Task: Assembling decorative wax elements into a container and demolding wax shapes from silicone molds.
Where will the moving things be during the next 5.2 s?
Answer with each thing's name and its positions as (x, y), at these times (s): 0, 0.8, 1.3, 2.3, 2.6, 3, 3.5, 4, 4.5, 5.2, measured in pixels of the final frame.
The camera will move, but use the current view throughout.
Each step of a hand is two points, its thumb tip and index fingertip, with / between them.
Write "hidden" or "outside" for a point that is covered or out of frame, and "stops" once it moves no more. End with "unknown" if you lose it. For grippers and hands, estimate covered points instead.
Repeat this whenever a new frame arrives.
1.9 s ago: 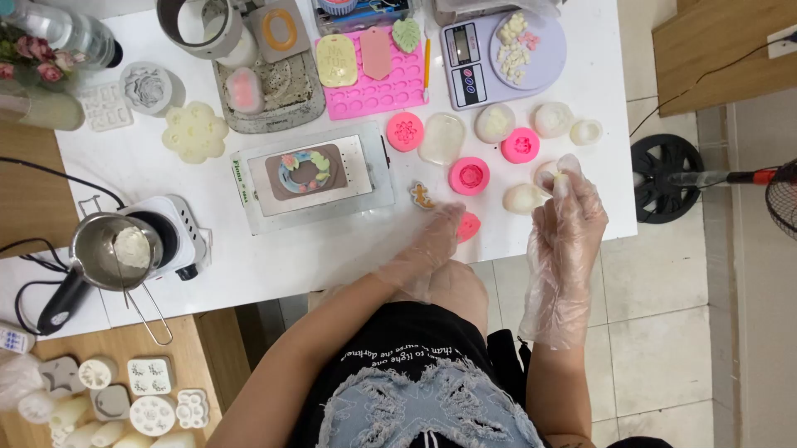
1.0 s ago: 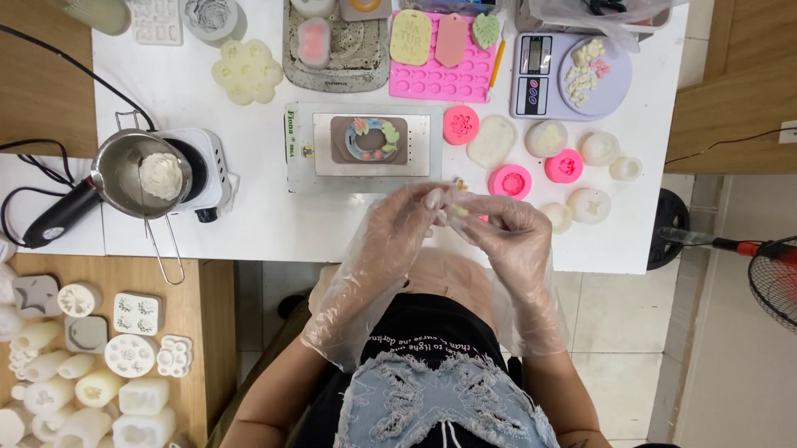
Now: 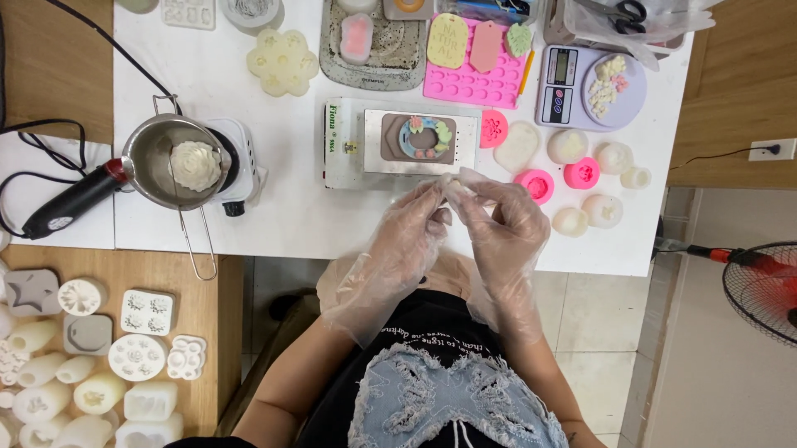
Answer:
small pale yellow-green wax piece: (447, 182) (444, 191) (493, 124) (449, 126) stops
left hand: (440, 184)/(451, 188) (438, 196)/(452, 204) (417, 188)/(432, 172) (374, 176)/(384, 162) (372, 179)/(384, 166) (369, 180)/(381, 168) stops
right hand: (463, 195)/(477, 182) (454, 197)/(457, 182) (493, 124)/(492, 124) (453, 124)/(450, 115) (457, 134)/(455, 122) stops

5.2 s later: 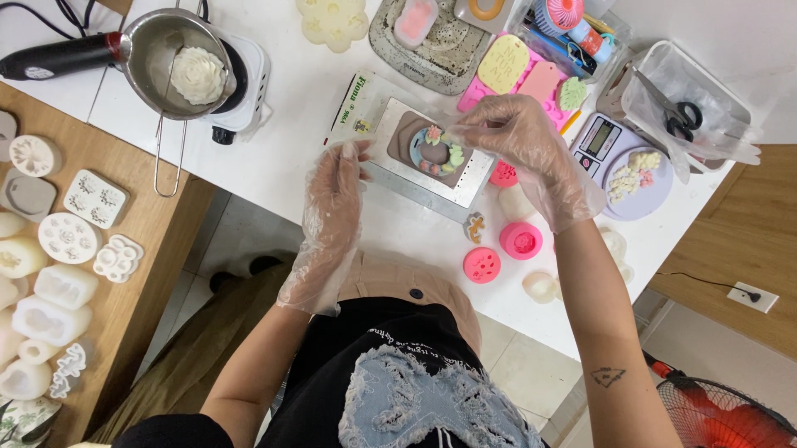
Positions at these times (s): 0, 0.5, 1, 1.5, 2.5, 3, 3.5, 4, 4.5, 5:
small pale yellow-green wax piece: (452, 137) (451, 139) (446, 137) (445, 136) (470, 110) (472, 126) (464, 137) (460, 140) (451, 145) (453, 146)
left hand: (351, 148)/(372, 146) (352, 148)/(372, 146) (353, 147)/(372, 145) (354, 146)/(373, 145) (370, 148)/(377, 142) (417, 152)/(420, 125) (419, 155)/(421, 125) (422, 154)/(424, 124) (426, 151)/(430, 121) (422, 156)/(432, 125)
right hand: (461, 141)/(459, 130) (467, 143)/(464, 131) (454, 151)/(453, 124) (456, 143)/(461, 124) (481, 121)/(480, 104) (475, 132)/(470, 126) (470, 144)/(468, 135) (469, 148)/(467, 138) (466, 155)/(464, 134) (459, 152)/(465, 138)

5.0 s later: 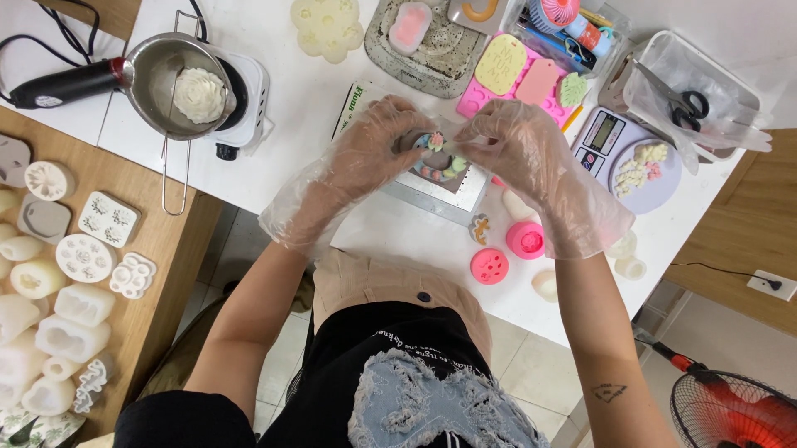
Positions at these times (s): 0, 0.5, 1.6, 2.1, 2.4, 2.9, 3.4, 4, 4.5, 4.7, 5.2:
left hand: (421, 159)/(429, 127) (420, 159)/(428, 126) (409, 150)/(410, 124) (395, 152)/(396, 128) (396, 152)/(399, 128) (394, 152)/(399, 131) (486, 308)/(445, 289) (478, 310)/(464, 301) (422, 197)/(406, 149) (425, 190)/(414, 158) (462, 314)/(452, 277)
right hand: (457, 152)/(462, 139) (462, 147)/(466, 128) (475, 160)/(476, 153) (471, 161)/(475, 153) (468, 159)/(471, 151) (484, 175)/(481, 169) (509, 203)/(531, 189) (506, 190)/(506, 176) (486, 210)/(482, 186) (484, 201)/(484, 184) (464, 226)/(476, 184)

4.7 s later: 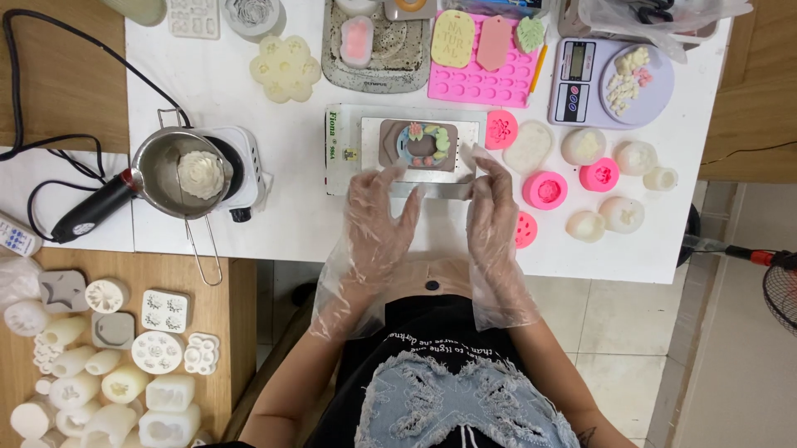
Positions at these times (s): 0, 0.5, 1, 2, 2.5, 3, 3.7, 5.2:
small pale yellow-green wax piece: (443, 144) (443, 144) (443, 144) (443, 144) (443, 144) (440, 160) (439, 170) (439, 159)
left hand: (418, 192)/(397, 167) (494, 296)/(475, 262) (520, 288)/(513, 296) (433, 212)/(426, 207) (430, 189)/(418, 156) (421, 186)/(410, 150) (436, 183)/(429, 149) (432, 169)/(433, 150)
right hand: (483, 179)/(478, 162) (471, 210)/(465, 168) (496, 174)/(539, 133) (492, 177)/(484, 164) (447, 183)/(461, 161) (443, 172)/(458, 157) (445, 178)/(455, 169) (450, 182)/(452, 166)

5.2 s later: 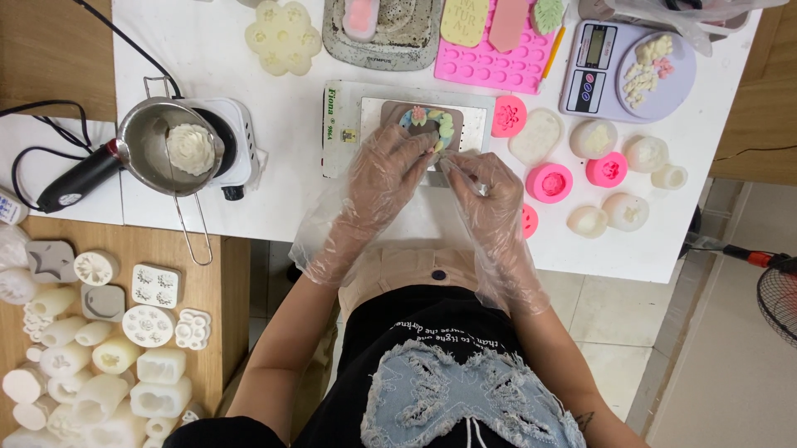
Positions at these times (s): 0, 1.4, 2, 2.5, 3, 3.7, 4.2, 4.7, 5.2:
left hand: (431, 158)/(433, 136) (426, 161)/(420, 138) (408, 160)/(406, 141) (409, 158)/(403, 145) (409, 160)/(403, 142) (398, 189)/(391, 168) (405, 189)/(397, 169) stops
right hand: (449, 171)/(453, 154) (456, 168)/(461, 155) (452, 173)/(457, 159) (442, 177)/(448, 166) (444, 177)/(451, 166) (404, 167)/(411, 137) (411, 161)/(415, 146) stops

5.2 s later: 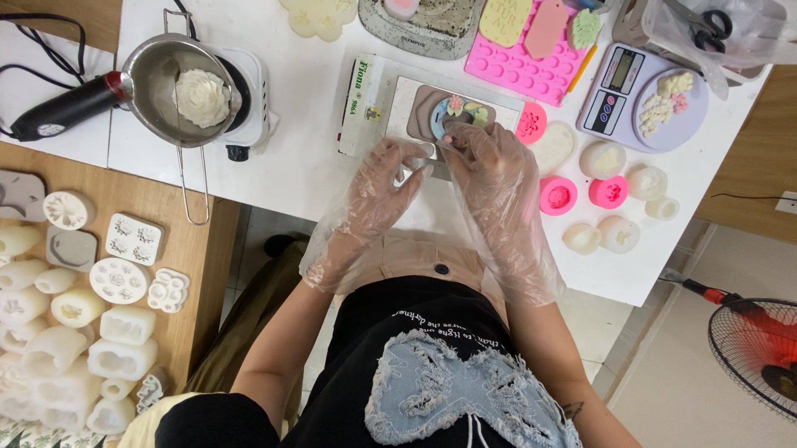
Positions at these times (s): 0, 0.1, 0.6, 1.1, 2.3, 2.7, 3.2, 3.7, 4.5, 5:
left hand: (424, 173)/(423, 155) (424, 174)/(423, 155) (424, 151)/(417, 125) (441, 140)/(436, 118) (443, 150)/(439, 128) (441, 148)/(436, 127) (438, 150)/(439, 127) (460, 189)/(459, 180) (461, 202)/(469, 206) (463, 211)/(463, 222)
right hand: (445, 147)/(456, 130) (444, 146)/(455, 129) (461, 157)/(474, 127) (456, 151)/(470, 137) (459, 153)/(465, 131) (457, 151)/(468, 138) (483, 161)/(497, 148) (483, 201)/(497, 185) (485, 218)/(502, 202) (476, 229)/(484, 214)

